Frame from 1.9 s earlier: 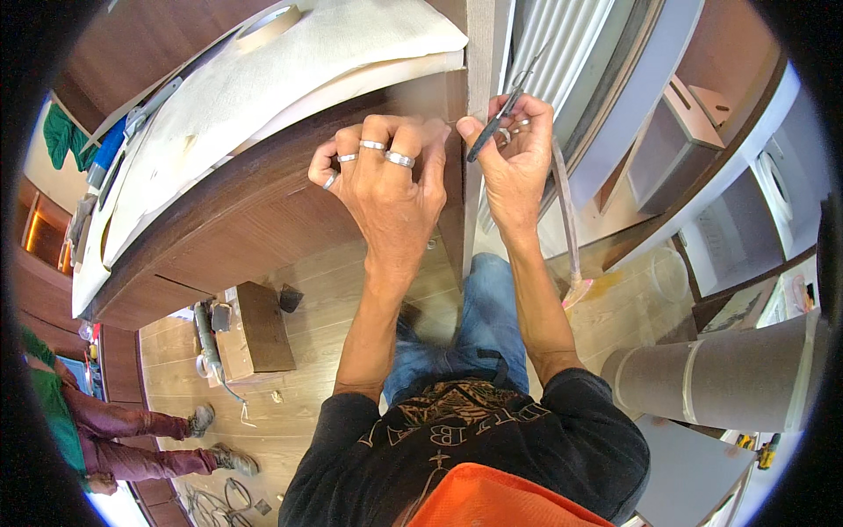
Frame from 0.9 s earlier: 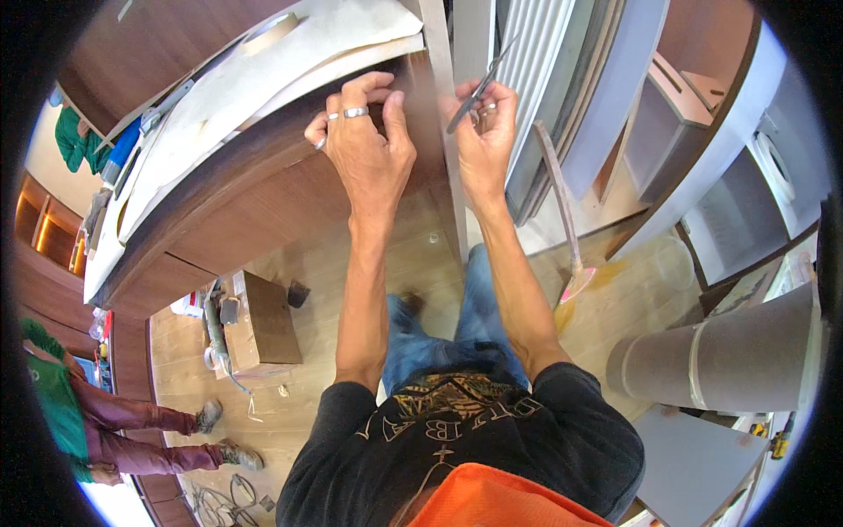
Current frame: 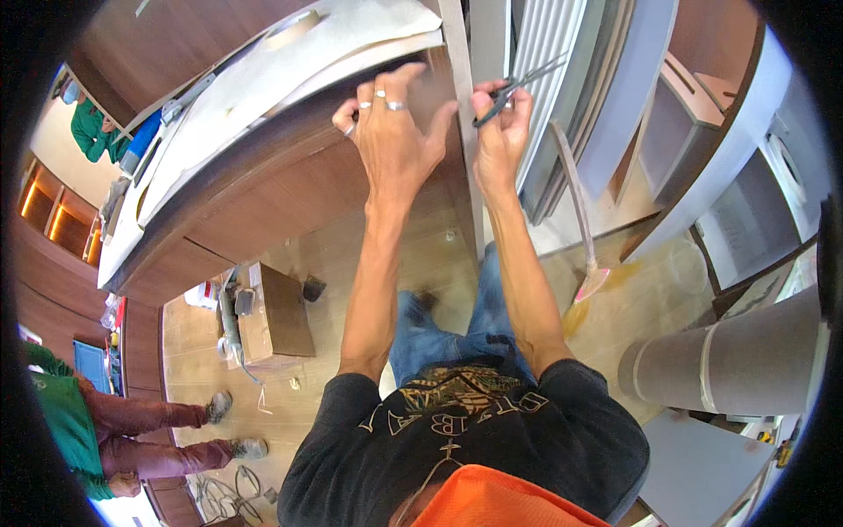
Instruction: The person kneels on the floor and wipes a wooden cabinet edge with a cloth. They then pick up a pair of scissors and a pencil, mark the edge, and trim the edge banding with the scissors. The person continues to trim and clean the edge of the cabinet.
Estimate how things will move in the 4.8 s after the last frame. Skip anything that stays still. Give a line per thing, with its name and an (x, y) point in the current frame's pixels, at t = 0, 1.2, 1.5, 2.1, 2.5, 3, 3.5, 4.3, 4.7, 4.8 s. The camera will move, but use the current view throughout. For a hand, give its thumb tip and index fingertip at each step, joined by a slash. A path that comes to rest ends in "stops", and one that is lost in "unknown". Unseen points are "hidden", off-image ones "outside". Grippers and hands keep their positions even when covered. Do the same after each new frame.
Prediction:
black-handled scissors: (511, 88) (517, 105) (523, 107) (523, 115) (536, 133) (515, 171) (516, 200) (490, 214) (482, 210) (489, 212)
left hand: (444, 103)/(419, 70) (440, 106)/(422, 93) (441, 105)/(426, 90) (445, 97)/(427, 91) (444, 95)/(426, 92) (500, 151)/(474, 130) (519, 184)/(505, 184) (480, 193)/(467, 198) (452, 195)/(446, 187) (440, 179)/(435, 165)
right hand: (476, 96)/(496, 87) (485, 105)/(496, 99) (496, 107)/(504, 100) (504, 118)/(502, 108) (507, 136)/(508, 126) (499, 194)/(536, 173) (512, 225)/(539, 199) (490, 236)/(512, 209) stops

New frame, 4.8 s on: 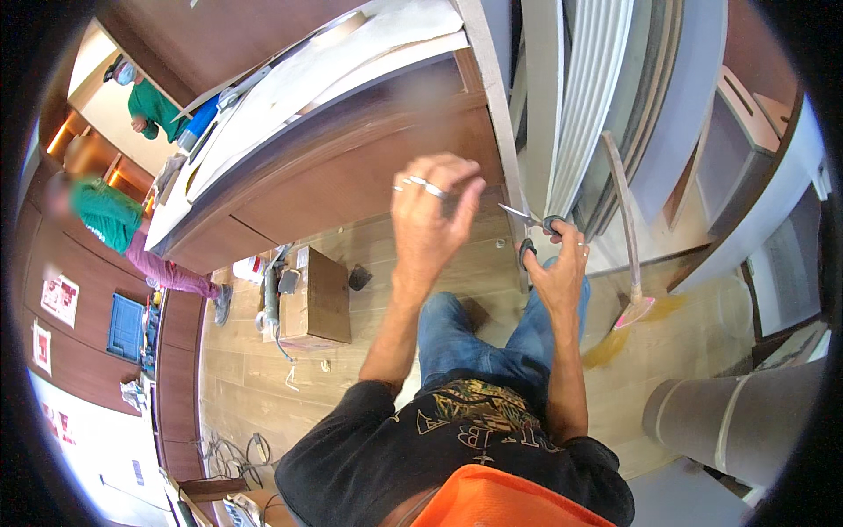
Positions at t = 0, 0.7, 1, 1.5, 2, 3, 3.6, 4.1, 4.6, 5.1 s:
black-handled scissors: (531, 223) (528, 220) (529, 221) (523, 221) (528, 222) (526, 227) (537, 233) (533, 246) (546, 251) (502, 248)
left hand: (475, 183)/(469, 169) (476, 113)/(456, 96) (472, 112)/(450, 100) (464, 100)/(452, 101) (478, 100)/(448, 98) (481, 106)/(454, 89) (473, 107)/(458, 92) (470, 99)/(457, 97) (441, 117)/(439, 103) (455, 101)/(446, 102)
right hand: (526, 250)/(551, 225) (519, 243)/(546, 221) (516, 243)/(544, 222) (512, 245)/(541, 222) (515, 246)/(544, 225) (509, 247)/(538, 227) (518, 251)/(546, 232) (516, 248)/(535, 233) (529, 255)/(539, 250) (488, 256)/(494, 250)

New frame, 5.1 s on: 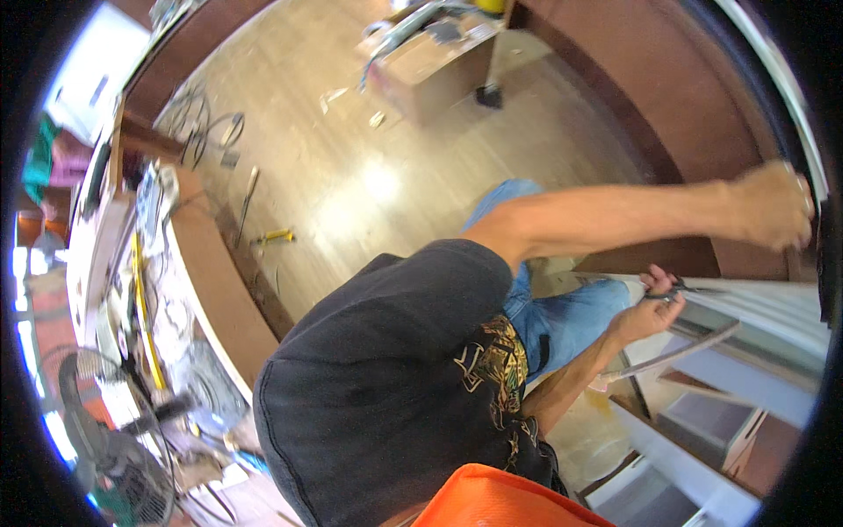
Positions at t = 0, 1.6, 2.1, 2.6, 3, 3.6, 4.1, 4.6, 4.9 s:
metal file with wooden handle: (246, 202) (246, 202) (246, 202) (257, 177) (272, 191) (331, 83) (561, 245) (713, 425) (731, 378)
left hand: (790, 250)/(787, 238) (343, 230)/(338, 235) (168, 271)/(159, 277) (257, 198)/(250, 194) (275, 192)/(269, 185) (338, 90)/(333, 76) (507, 178)/(534, 176) (690, 96)/(696, 78) (719, 72)/(729, 53)

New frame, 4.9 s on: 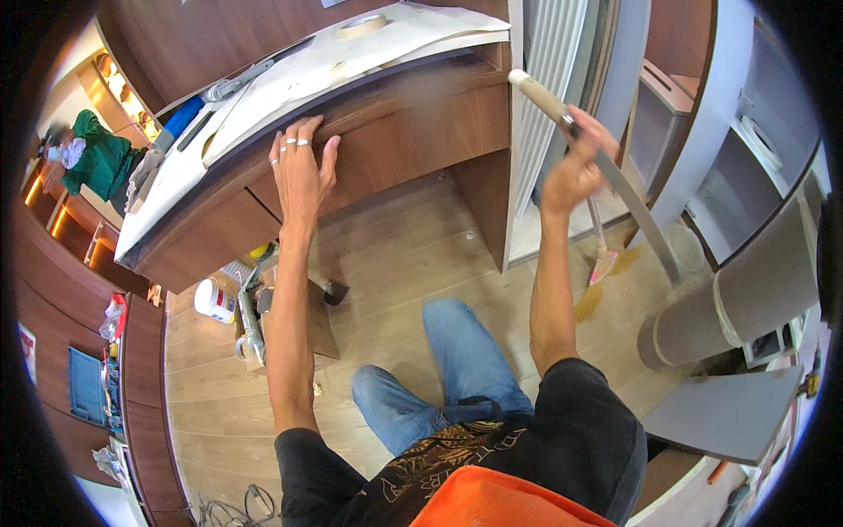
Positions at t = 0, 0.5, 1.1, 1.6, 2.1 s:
metal file with wooden handle: (591, 148) (572, 149) (570, 140) (559, 143) (543, 153)
right hand: (593, 130)/(580, 120) (576, 125)/(567, 121) (571, 131)/(566, 128) (548, 125)/(547, 117) (527, 129)/(526, 127)

